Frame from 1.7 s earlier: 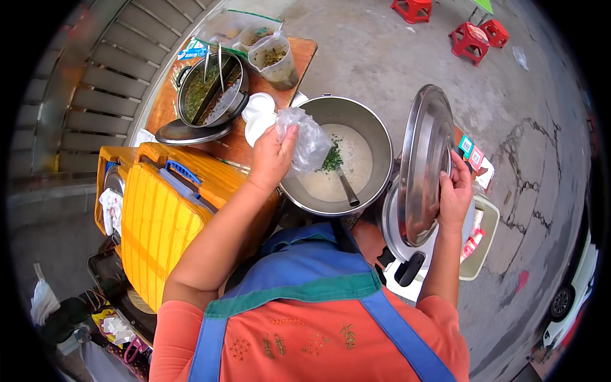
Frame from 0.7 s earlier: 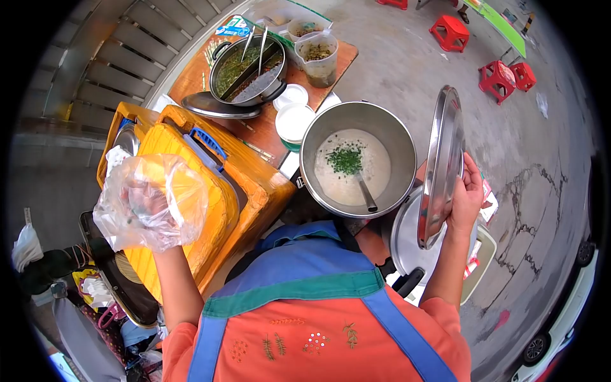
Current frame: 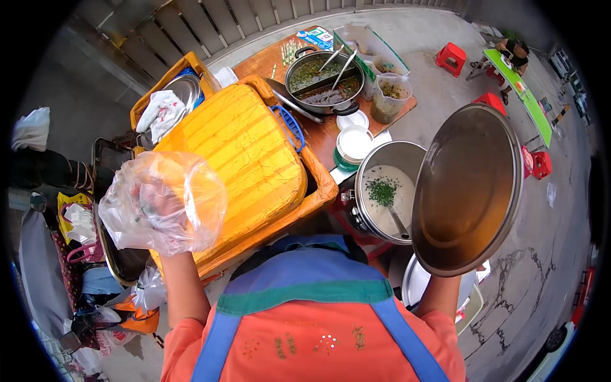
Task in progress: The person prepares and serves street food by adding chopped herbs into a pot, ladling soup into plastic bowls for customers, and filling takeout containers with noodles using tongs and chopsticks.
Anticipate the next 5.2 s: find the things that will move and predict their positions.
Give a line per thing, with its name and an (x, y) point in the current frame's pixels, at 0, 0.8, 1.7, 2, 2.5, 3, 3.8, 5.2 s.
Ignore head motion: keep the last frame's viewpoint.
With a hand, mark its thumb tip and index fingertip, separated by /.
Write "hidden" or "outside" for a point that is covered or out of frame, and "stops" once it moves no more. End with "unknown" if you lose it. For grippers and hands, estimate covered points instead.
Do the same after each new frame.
clear plastic herb bag: (162, 203) (114, 252) (343, 190) (399, 186) (376, 105) (324, 59) (322, 69) (249, 217)
large steel soup pot lid: (467, 189) (214, 183) (203, 182) stops
left hand: (136, 186)/(150, 172) (95, 256)/(98, 253) (317, 153)/(343, 154) (385, 154)/(401, 157) (357, 80)/(372, 79) (313, 46)/(300, 44) (312, 68)/(315, 51) (210, 222)/(220, 206)
right hand: (450, 190)/(450, 170) (241, 213)/(225, 208) (344, 253)/(345, 244) (401, 241)/(404, 236) (397, 170)/(399, 163) (358, 74)/(354, 73) (341, 76)/(340, 77) (266, 177)/(260, 172)

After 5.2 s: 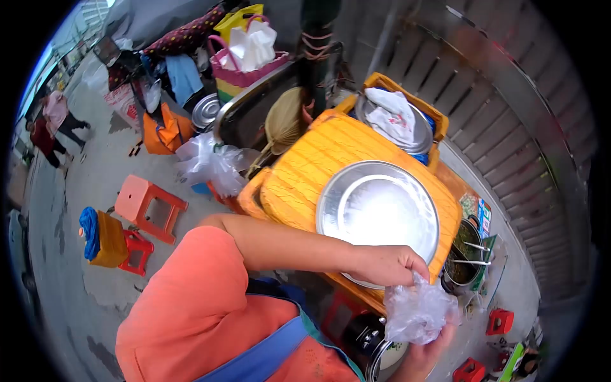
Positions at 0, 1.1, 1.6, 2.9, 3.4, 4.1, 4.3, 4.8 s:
clear plastic herb bag: (418, 311) (135, 221) (187, 231) (300, 192) (292, 190) (301, 196) stops
steel soup ladle: hidden hidden hidden (391, 367) (411, 361) (403, 366) (389, 360) hidden
left hand: (411, 287)/(426, 291) (137, 198)/(137, 211) (204, 230)/(212, 227) (315, 175)/(315, 176) (308, 169)/(309, 170) (316, 173)/(316, 173) stops
right hand: (447, 309)/(443, 298) (173, 246)/(173, 235) (294, 355)/(303, 351) outside (403, 372)/(406, 373) (392, 377)/(393, 377) outside/(384, 379) (405, 375)/(408, 373)

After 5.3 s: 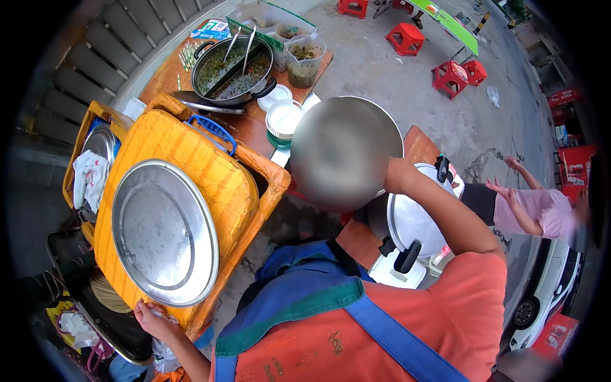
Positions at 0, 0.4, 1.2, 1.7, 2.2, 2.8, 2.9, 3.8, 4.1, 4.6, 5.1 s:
steel soup ladle: hidden hidden (361, 130) (338, 146) (340, 156) hidden hidden hidden hidden hidden hidden
orange tote bag: (173, 379) (173, 379) (173, 379) (173, 379) (173, 379) (173, 379) (173, 379) (173, 379) (173, 379) (178, 381) outside
left hand: (138, 303)/(140, 300) (138, 303)/(139, 301) (138, 304)/(140, 301) (138, 305)/(139, 301) (137, 307)/(140, 303) (232, 329)/(226, 325) (232, 333)/(223, 321) outside outside outside outside
right hand: (385, 180)/(371, 170) (382, 159)/(381, 156) (399, 154)/(385, 141) (368, 162)/(365, 154) (351, 183)/(357, 176) (200, 308)/(180, 310) (196, 319)/(183, 318) outside outside outside outside

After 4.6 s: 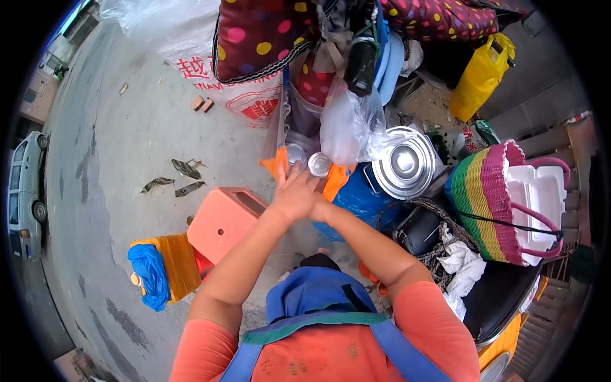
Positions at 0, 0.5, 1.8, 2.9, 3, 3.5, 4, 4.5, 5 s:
clear plastic bowl: hidden hidden (391, 352) outside outside outside outside outside outside
orange tote bag: (307, 174) (286, 179) (322, 179) stops
left hand: (309, 192)/(313, 177) (285, 207)/(281, 206) (376, 360)/(409, 336) outside outside outside outside outside outside
right hand: (303, 200)/(298, 190) (280, 167)/(290, 140) (413, 346)/(391, 339) outside outside outside outside outside outside

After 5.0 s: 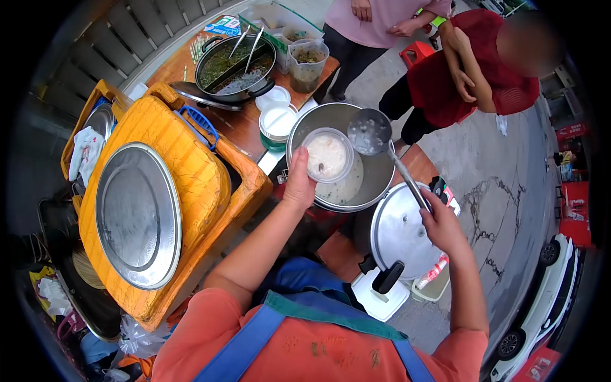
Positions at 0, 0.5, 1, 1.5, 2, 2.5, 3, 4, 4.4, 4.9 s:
large steel soup pot lid: (138, 216) (138, 216) (138, 216) (138, 216) (138, 216) (138, 216) (138, 216) (138, 216) (145, 206) (400, 224)
steel soup ladle: (391, 156) (356, 172) (396, 143) (416, 148) (349, 164) (341, 173) (346, 174) (333, 183) (340, 197) hidden
clear plastic bowl: (327, 156) (329, 148) (332, 141) (348, 135) (361, 89) (377, 69) (385, 61) (388, 27) (388, 27) hidden
right hand: (423, 212)/(424, 188) (388, 192)/(382, 187) (432, 233)/(435, 202) (444, 232)/(442, 209) (366, 182)/(363, 178) (345, 188)/(350, 185) (345, 188)/(349, 185) (347, 180)/(347, 171) (291, 220)/(284, 207) (384, 208)/(367, 203)

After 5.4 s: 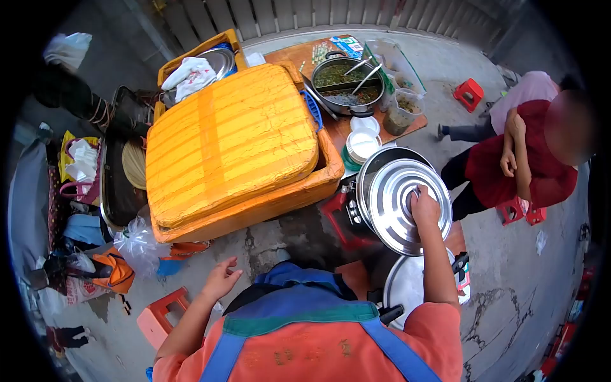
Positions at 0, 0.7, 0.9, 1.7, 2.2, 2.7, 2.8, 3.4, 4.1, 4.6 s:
large steel soup pot lid: (409, 206) (310, 228) (310, 228) (310, 228) (310, 228) (310, 228) (310, 228) (310, 228) (310, 228) hidden
white foam takeout box: hidden hidden hidden (53, 152) (109, 161) (145, 162) (146, 164) (127, 66) (140, 85) (147, 81)
steel noodle pot lid: (208, 69) (208, 69) (208, 69) (208, 69) (208, 69) (205, 82) (206, 82) (240, 137) (235, 143) (235, 143)
white towel with red print: (189, 76) (189, 76) (189, 76) (189, 76) (189, 76) (184, 79) (185, 80) (213, 130) (213, 141) (213, 141)
red-handled metal tongs: hidden hidden hidden hidden hidden hidden hidden (154, 96) (195, 57) (216, 76)
left hand: (241, 274)/(234, 258) (157, 295)/(150, 286) (124, 282)/(121, 276) (94, 263)/(88, 257) (111, 175)/(125, 163) (140, 175)/(153, 169) (141, 178)/(154, 172) (130, 65)/(138, 62) (142, 83)/(150, 81) (147, 80)/(155, 80)
right hand: (414, 195)/(420, 188) (232, 164)/(231, 145) (87, 208)/(79, 200) (67, 145)/(69, 139) (154, 156)/(164, 156) (185, 81)/(189, 68) (185, 79)/(189, 68) (209, 132)/(208, 112) (205, 50)/(212, 44) (223, 75)/(224, 70)

